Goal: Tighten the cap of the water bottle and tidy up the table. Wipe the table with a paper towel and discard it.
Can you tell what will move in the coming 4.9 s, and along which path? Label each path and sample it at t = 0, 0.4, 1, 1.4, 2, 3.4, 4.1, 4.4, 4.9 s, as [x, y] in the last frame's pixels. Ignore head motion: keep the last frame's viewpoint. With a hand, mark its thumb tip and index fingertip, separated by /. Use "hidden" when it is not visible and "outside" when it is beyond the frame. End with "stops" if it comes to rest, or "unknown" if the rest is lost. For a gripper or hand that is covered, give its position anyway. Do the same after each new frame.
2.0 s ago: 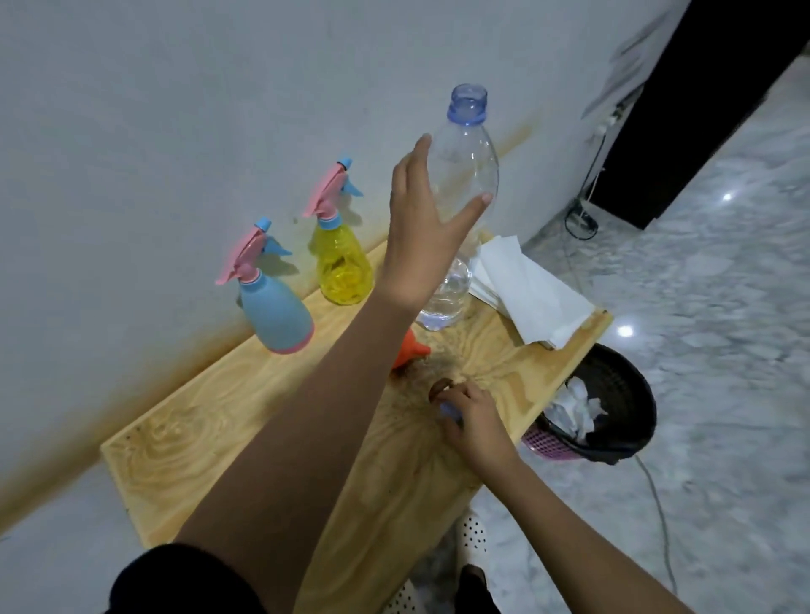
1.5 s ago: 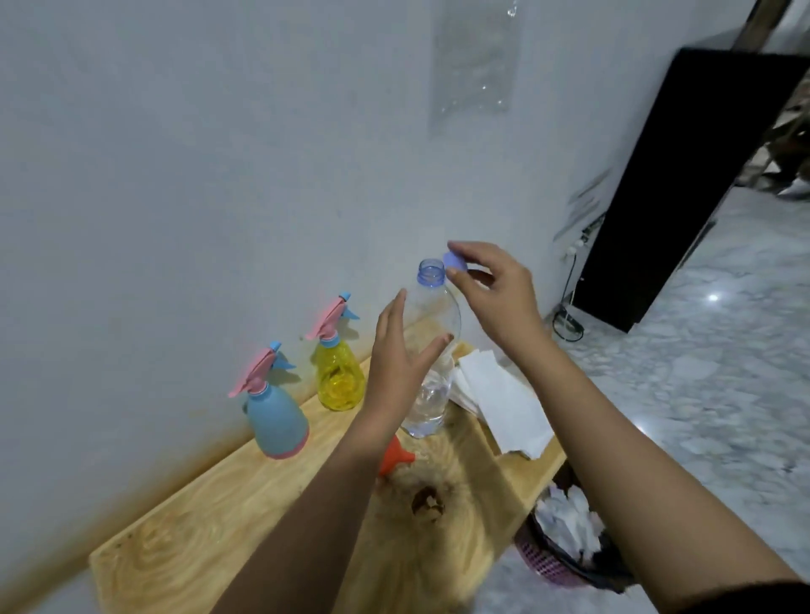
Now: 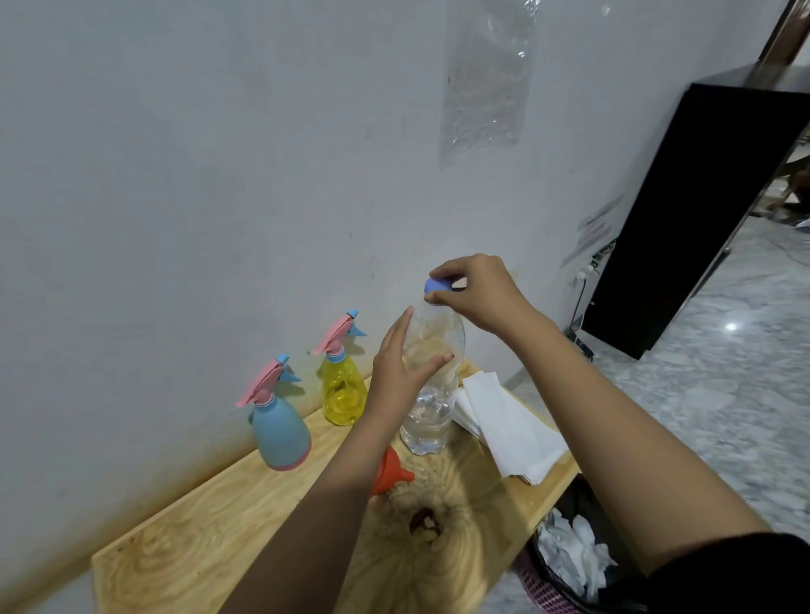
clear plastic water bottle: [433, 371] [430, 372] [429, 372] [430, 370] [433, 356] [442, 268] [438, 266] [437, 274] [437, 274]
blue bottle cap: [438, 289] [438, 289] [440, 289] [438, 289] [427, 224] stops
red funnel: [391, 472] [391, 472] [391, 472] [391, 472] [394, 468] [402, 377] [399, 367] [397, 373] [397, 373]
left hand: [450, 353]/[411, 306] [450, 353]/[409, 308] [452, 355]/[408, 309] [453, 352]/[406, 309] [407, 499]/[394, 426] [414, 379]/[390, 372] [413, 369]/[384, 361] [460, 378]/[451, 368] [478, 415]/[485, 394]
right hand: [428, 293]/[428, 275] [427, 295]/[425, 276] [428, 295]/[431, 275] [425, 292]/[434, 273] [420, 399]/[452, 333] [417, 331]/[431, 297] [419, 332]/[430, 297] [488, 367]/[489, 354] [492, 470]/[488, 448]

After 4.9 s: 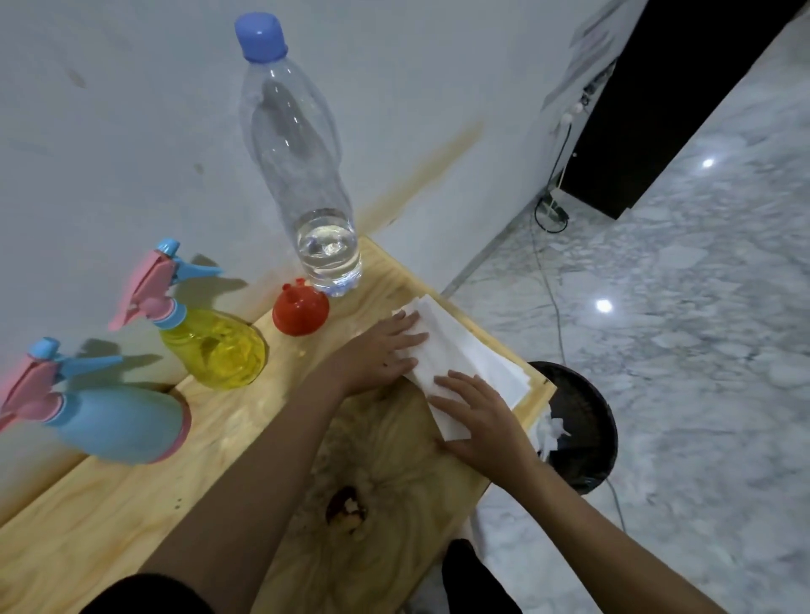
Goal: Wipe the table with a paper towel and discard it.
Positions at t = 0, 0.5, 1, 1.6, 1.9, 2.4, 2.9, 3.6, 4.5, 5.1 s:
white paper towel sheet: [462, 358] [460, 363] [472, 346] [477, 287] [477, 219] [434, 160] [447, 16] [233, 414] [27, 591] [124, 592]
left hand: [415, 357]/[426, 325] [422, 355]/[428, 347] [451, 314]/[452, 312] [439, 235]/[444, 232] [417, 144]/[431, 146] [342, 47]/[354, 50] outside [146, 508]/[158, 498] outside outside
right hand: [431, 434]/[428, 400] [482, 365]/[474, 356] [468, 364]/[481, 301] [527, 234]/[516, 231] [527, 137]/[521, 136] [479, 37]/[466, 34] outside [287, 415]/[268, 416] [91, 551]/[79, 560] [130, 581]/[116, 545]

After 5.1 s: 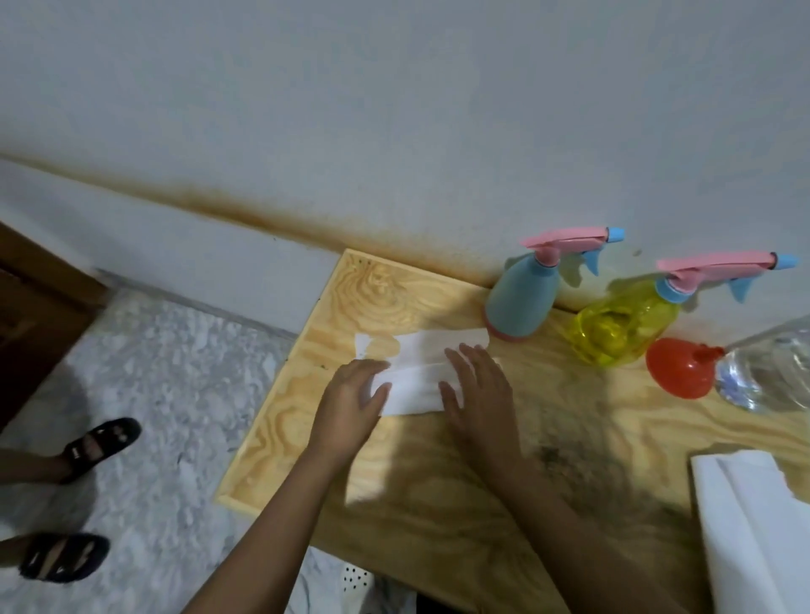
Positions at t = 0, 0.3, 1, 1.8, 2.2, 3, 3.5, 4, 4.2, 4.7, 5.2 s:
white paper towel sheet: [418, 371] [416, 367] [388, 344] [381, 333] [363, 323] [386, 350] [542, 388] [564, 438] [464, 426] [451, 463] [527, 553]
left hand: [388, 382]/[387, 366] [342, 393]/[325, 356] [329, 398]/[306, 357] [330, 396]/[304, 359] [324, 409]/[293, 367] [342, 411]/[305, 372] [344, 413]/[304, 372] [341, 440]/[310, 390] [335, 457]/[310, 403] [338, 506]/[311, 434] [446, 539]/[460, 487]
right hand: [443, 379]/[449, 349] [406, 371]/[462, 345] [389, 318]/[429, 291] [381, 316]/[416, 291] [335, 341]/[361, 295] [412, 405]/[396, 373] [535, 435]/[544, 411] [527, 464]/[558, 445] [431, 464]/[458, 433] [439, 524]/[456, 491] [508, 605]/[538, 568]

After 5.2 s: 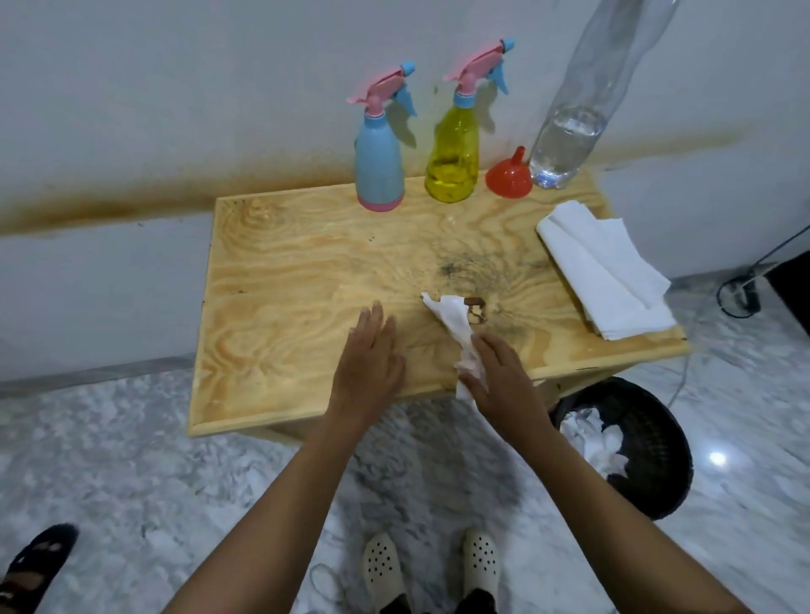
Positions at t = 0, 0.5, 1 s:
white paper towel sheet: [458, 332] [482, 367] [682, 439]
left hand: [399, 355]/[393, 316] [455, 348]/[461, 339] [644, 427]/[656, 411]
right hand: [461, 370]/[471, 340] [489, 381]/[491, 370] [720, 461]/[717, 453]

